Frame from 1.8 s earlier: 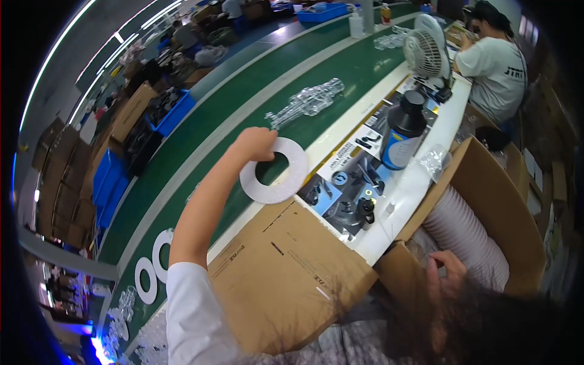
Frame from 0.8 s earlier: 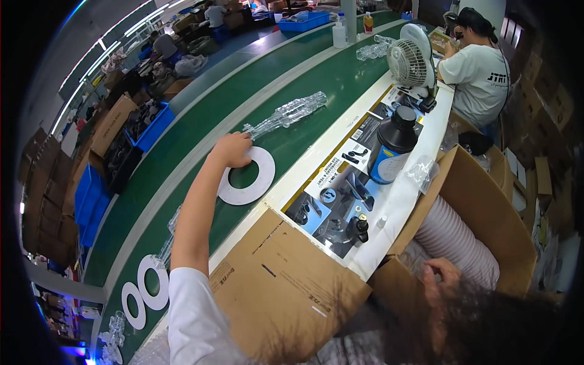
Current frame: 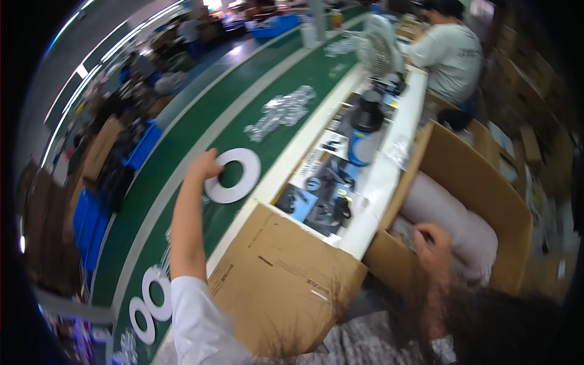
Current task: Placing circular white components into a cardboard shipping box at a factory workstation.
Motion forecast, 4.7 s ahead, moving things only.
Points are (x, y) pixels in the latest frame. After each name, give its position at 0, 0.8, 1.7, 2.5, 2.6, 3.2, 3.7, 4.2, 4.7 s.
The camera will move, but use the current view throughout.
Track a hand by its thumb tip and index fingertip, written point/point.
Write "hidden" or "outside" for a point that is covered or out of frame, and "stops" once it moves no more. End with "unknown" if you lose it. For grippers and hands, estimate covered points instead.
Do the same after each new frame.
white plastic ring: (232, 175) (254, 189) stops
white plastic ring: hidden (490, 277) (468, 283) (470, 293) (476, 286) (469, 208) (464, 221) (445, 216) (449, 214)
white plastic ring: hidden (490, 280) (468, 285) (471, 295) (478, 288) (470, 210) (466, 223) (447, 218) (451, 216)
left hand: (219, 168)/(214, 156) (434, 182)/(434, 171) (413, 210)/(413, 205) (418, 212)/(418, 209) (417, 210)/(414, 207) (452, 216)/(455, 205) (456, 239)/(453, 229) (451, 226)/(440, 224) (456, 225)/(443, 223)
right hand: (419, 231)/(419, 230) (442, 234)/(442, 227) (480, 279)/(482, 279) (479, 290)/(480, 292) (487, 282)/(490, 284) (478, 213)/(480, 222) (467, 215)/(470, 225) (475, 210)/(468, 209) (490, 209)/(489, 198)

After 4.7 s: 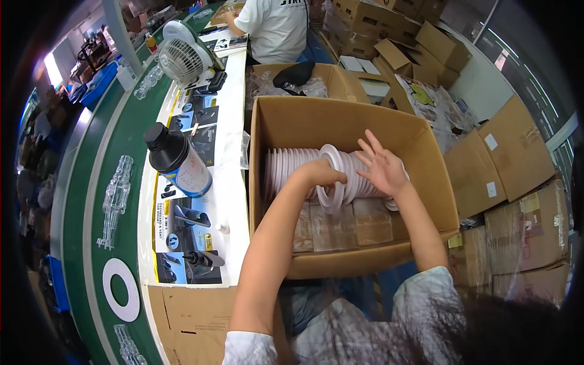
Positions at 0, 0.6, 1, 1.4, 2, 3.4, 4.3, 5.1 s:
white plastic ring: (328, 178) (336, 169) (342, 169) (335, 157) (323, 154) (304, 178) (310, 172) (299, 178)
white plastic ring: (332, 178) (339, 169) (346, 170) (355, 159) (363, 151) (348, 167) (381, 129) (355, 137)
left hand: (345, 183)/(331, 186) (348, 180)/(336, 178) (353, 180)/(340, 178) (329, 157)/(332, 161) (312, 140)/(321, 145) (317, 175)/(310, 162) (315, 174)/(310, 159) (309, 175)/(305, 158)
right hand: (374, 146)/(368, 134) (358, 155)/(344, 163) (355, 156)/(345, 161) (370, 145)/(358, 150) (386, 140)/(370, 140) (364, 164)/(369, 161) (372, 166)/(378, 165) (368, 158)/(369, 157)

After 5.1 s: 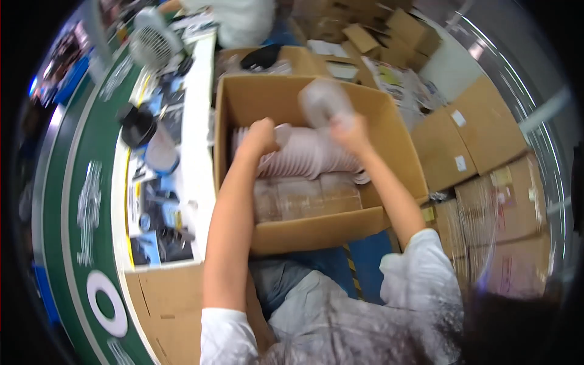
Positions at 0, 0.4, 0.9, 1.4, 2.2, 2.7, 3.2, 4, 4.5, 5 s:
white plastic ring: (271, 148) (288, 139) (280, 146) (281, 110) (301, 100) (299, 74) (305, 74) (304, 146) (278, 120) (313, 117)
white plastic ring: (327, 109) (362, 102) (373, 105) (331, 126) (321, 147) (327, 145) (321, 148) (320, 162) (324, 123) (316, 116)
left hand: (281, 147)/(277, 131) (288, 138)/(283, 130) (288, 142)/(281, 132) (287, 118)/(277, 107) (295, 117)/(291, 111) (306, 114)/(303, 104) (307, 112)/(300, 103) (293, 137)/(286, 131) (282, 105)/(279, 118) (300, 108)/(302, 109)
right hand: (340, 130)/(341, 129) (351, 122)/(352, 119) (345, 120)/(346, 114) (327, 137)/(330, 139) (317, 144)/(317, 152) (324, 136)/(324, 144) (322, 139)/(320, 146) (317, 144)/(316, 150) (337, 122)/(329, 121) (336, 121)/(339, 110)

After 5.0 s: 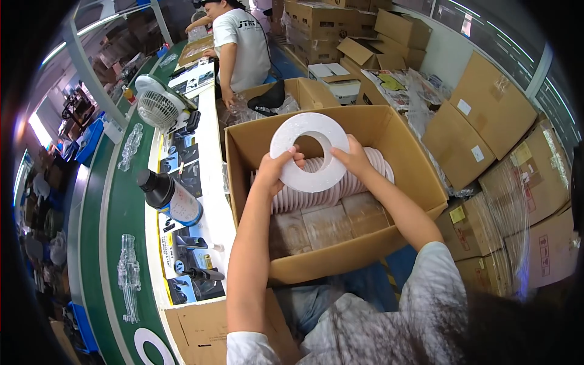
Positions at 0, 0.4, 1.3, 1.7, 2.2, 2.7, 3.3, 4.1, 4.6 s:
white plastic ring: (308, 152) (323, 156) (125, 269) (169, 273) (173, 278) (169, 282) stops
white plastic ring: (310, 151) (324, 155) (123, 270) (167, 273) (170, 277) (167, 282) stops
left hand: (293, 149)/(296, 148) (318, 154)/(321, 154) (313, 154)/(306, 150) (294, 158)/(290, 149) (281, 167)/(278, 160) (291, 182)/(290, 176) (309, 167)/(308, 150) (290, 154)/(286, 152) (280, 149)/(286, 153)
right hand: (331, 150)/(333, 137) (330, 158)/(331, 143) (123, 216)/(106, 185) (160, 257)/(138, 237) (167, 251)/(145, 239) (313, 150)/(305, 131) (330, 144)/(301, 154) (350, 129)/(321, 126) (305, 120)/(287, 128)

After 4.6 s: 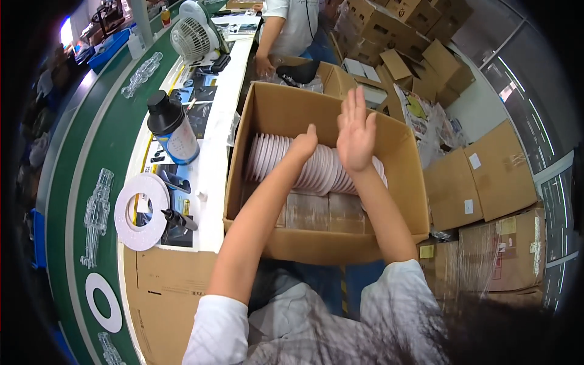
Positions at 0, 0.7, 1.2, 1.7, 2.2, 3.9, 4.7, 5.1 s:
left hand: (314, 127)/(315, 132) (359, 131)/(353, 120) (334, 144)/(334, 127) (351, 167)/(353, 155) (309, 135)/(303, 136) (310, 154)/(304, 151) (310, 157)/(303, 154) (311, 152)/(303, 151)
right hand: (351, 113)/(329, 111) (380, 123)/(349, 111) (397, 152)/(372, 139) (390, 171)/(360, 160) (384, 162)/(343, 159) (317, 230)/(290, 228) (320, 246)/(295, 236) (326, 246)/(309, 236)

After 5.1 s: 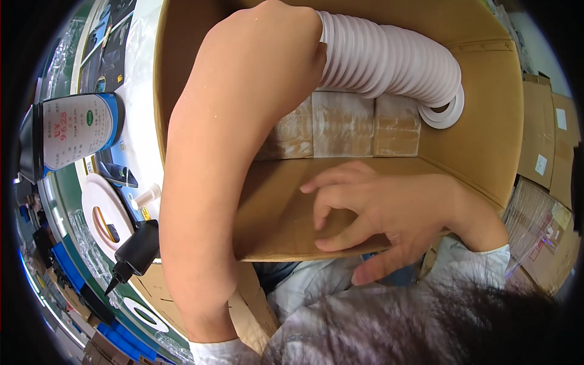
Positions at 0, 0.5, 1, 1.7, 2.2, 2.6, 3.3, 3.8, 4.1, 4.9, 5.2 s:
left hand: (314, 42)/(294, 42) (295, 47)/(282, 38) (299, 51)/(281, 50) (300, 58)/(283, 55) (298, 52)/(279, 55) (291, 40)/(273, 41) (292, 48)/(279, 47) (291, 48)/(278, 47) (299, 53)/(287, 53) (307, 60)/(296, 55) (310, 60)/(303, 56)
right hand: (363, 280)/(332, 250) (404, 97)/(309, 165) (412, 103)/(308, 163) (400, 269)/(338, 223) (538, 214)/(339, 192) (451, 260)/(370, 128) (398, 228)/(410, 183) (459, 215)/(483, 179) (425, 216)/(456, 167) (480, 211)/(519, 187) (462, 213)/(479, 168)

